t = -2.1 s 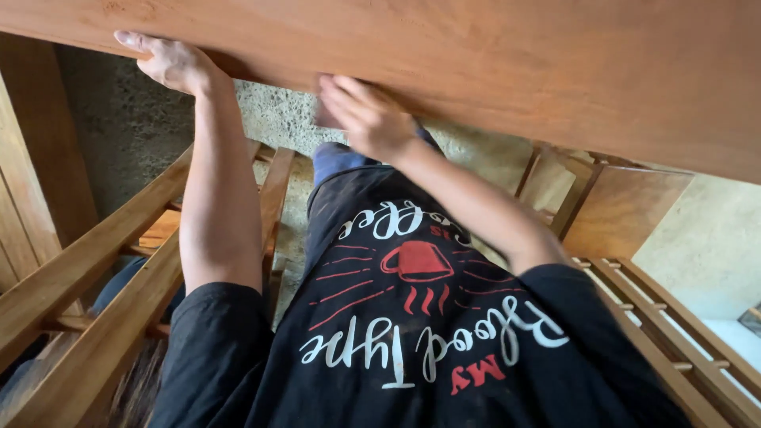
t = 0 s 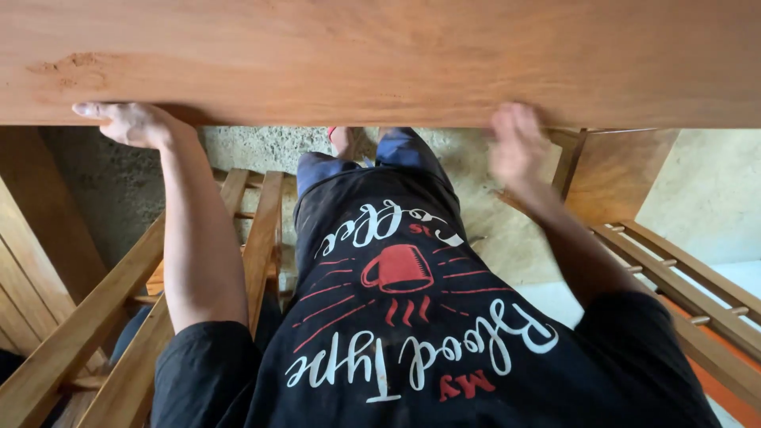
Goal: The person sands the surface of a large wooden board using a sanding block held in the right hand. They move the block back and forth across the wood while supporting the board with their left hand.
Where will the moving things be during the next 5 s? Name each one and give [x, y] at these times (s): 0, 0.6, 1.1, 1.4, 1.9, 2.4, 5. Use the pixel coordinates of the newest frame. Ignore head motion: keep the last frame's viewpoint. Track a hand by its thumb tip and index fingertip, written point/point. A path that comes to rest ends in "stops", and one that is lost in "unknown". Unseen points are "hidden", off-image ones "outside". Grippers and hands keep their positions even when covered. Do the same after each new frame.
reddish-brown sanding block: [511, 124] [543, 128] [524, 106] [320, 99] [346, 97] [422, 108] [503, 92]
left hand: [111, 118]/[81, 106] [112, 119]/[82, 104] [98, 111]/[80, 105] [93, 106]/[75, 98] [67, 100]/[88, 103] [89, 109]/[90, 106] [125, 106]/[122, 108]
right hand: [493, 136]/[487, 116] [509, 136]/[526, 118] [495, 121]/[505, 99] [323, 124]/[314, 98] [350, 122]/[344, 95] [414, 119]/[409, 102] [498, 103]/[502, 87]

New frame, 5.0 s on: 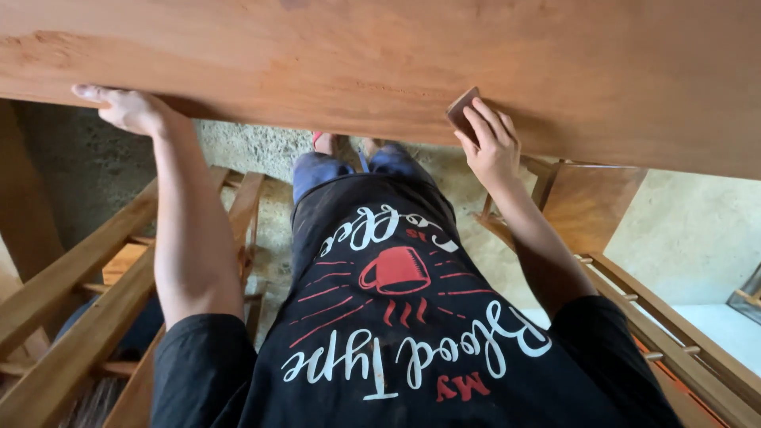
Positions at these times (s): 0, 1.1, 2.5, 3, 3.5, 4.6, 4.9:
reddish-brown sanding block: [468, 114] [461, 98] [306, 85] [390, 98] [515, 119] [437, 109] [366, 100]
left hand: [90, 90]/[90, 92] [110, 87]/[133, 89] [112, 93]/[135, 88] [114, 93]/[130, 94] [126, 101]/[111, 102] [108, 92]/[134, 91] [110, 94]/[135, 94]
right hand: [464, 124]/[468, 109] [450, 111]/[450, 88] [313, 113]/[310, 86] [386, 118]/[386, 90] [492, 138]/[498, 112] [422, 128]/[421, 107] [362, 124]/[363, 100]

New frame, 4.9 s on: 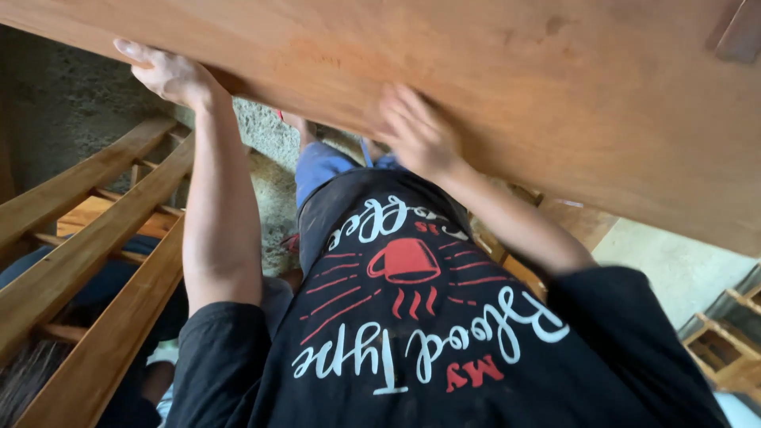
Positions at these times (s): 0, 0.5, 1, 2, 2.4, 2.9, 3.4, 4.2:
reddish-brown sanding block: [390, 112] [482, 148] [494, 146] [364, 103] [430, 130] [556, 163] [514, 144] [471, 111]
left hand: [123, 48]/[146, 50] [123, 48]/[149, 48] [126, 45]/[154, 45] [123, 47]/[138, 47] [127, 48]/[134, 43] [376, 122]/[345, 82] [510, 158]/[500, 150] [443, 129]/[473, 105]
right hand: [380, 134]/[387, 111] [460, 162]/[469, 140] [478, 161]/[484, 138] [368, 129]/[370, 103] [417, 149]/[423, 127] [541, 180]/[551, 163] [553, 163]/[569, 149] [561, 132]/[561, 130]

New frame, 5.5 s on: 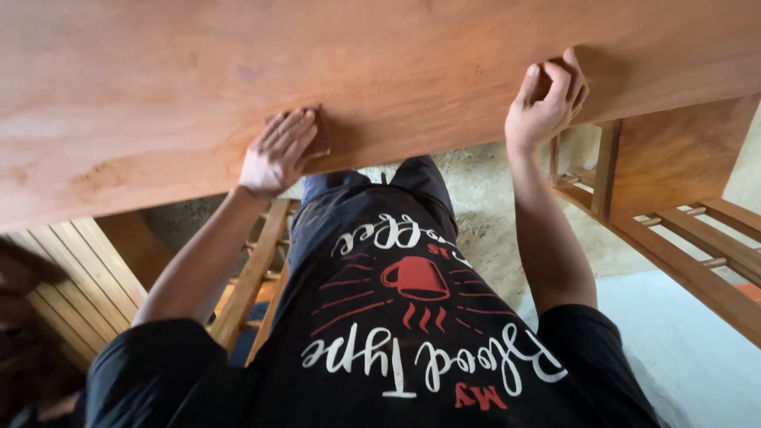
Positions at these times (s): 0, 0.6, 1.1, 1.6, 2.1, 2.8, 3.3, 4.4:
reddish-brown sanding block: [307, 133] [321, 132] [300, 137] [287, 146] [275, 143] [419, 111] [425, 120] [424, 103]
left hand: [319, 143]/[325, 124] [333, 143]/[341, 121] [316, 148]/[325, 127] [303, 151]/[316, 130] [295, 150]/[298, 133] [411, 134]/[423, 112] [419, 144]/[428, 121] [408, 135]/[429, 93]

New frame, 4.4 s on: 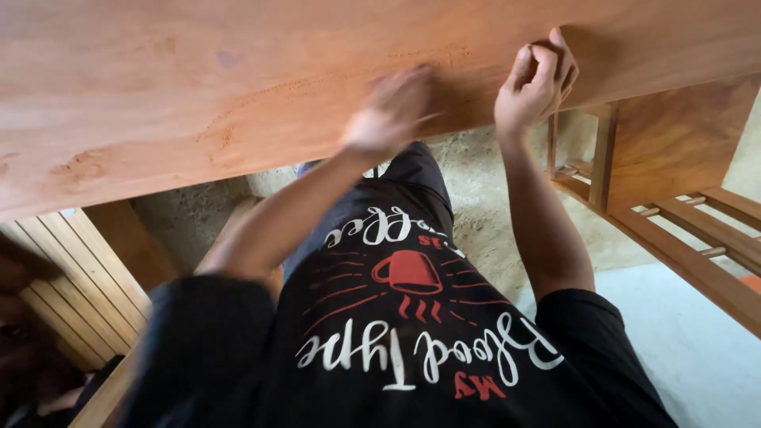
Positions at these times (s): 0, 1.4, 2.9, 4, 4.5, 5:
reddish-brown sanding block: [411, 94] [261, 131] [279, 137] [454, 91] [458, 91] [421, 109]
left hand: [396, 127]/[416, 84] [279, 142]/[283, 118] [283, 142]/[292, 147] [21, 213]/[52, 215] [25, 211]/[55, 213] [51, 202]/[67, 208]
right hand: [530, 51]/[527, 53] [539, 58]/[537, 48] [317, 144]/[311, 119] [438, 105]/[434, 74] [442, 105]/[447, 71] [398, 124]/[402, 102]

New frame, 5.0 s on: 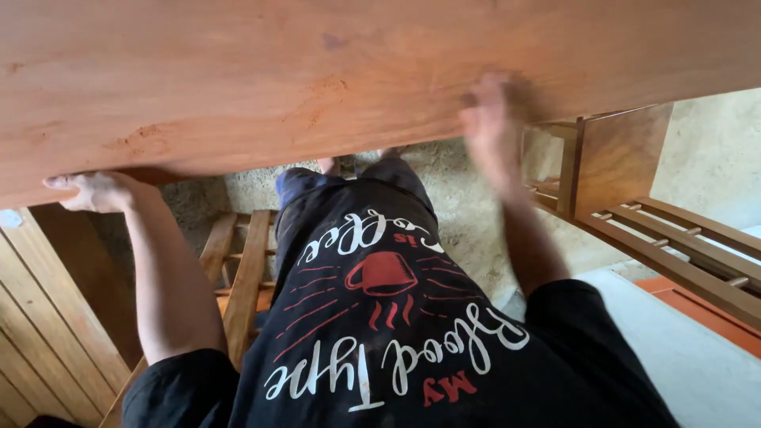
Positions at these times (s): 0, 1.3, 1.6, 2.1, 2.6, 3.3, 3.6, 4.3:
reddish-brown sanding block: [487, 97] [391, 101] [244, 119] [302, 118] [374, 108] [200, 139] [282, 127] [361, 122]
left hand: [51, 182]/[55, 196] [5, 183]/[41, 192] [8, 185]/[42, 192] [10, 186]/[43, 196] [10, 189]/[48, 200] [29, 178]/[43, 199] outside outside
right hand: [462, 111]/[471, 91] [374, 129]/[366, 104] [258, 144]/[243, 117] [295, 141]/[288, 115] [355, 135]/[354, 108] [198, 171]/[184, 142] [277, 155]/[261, 129] [348, 140]/[339, 119]

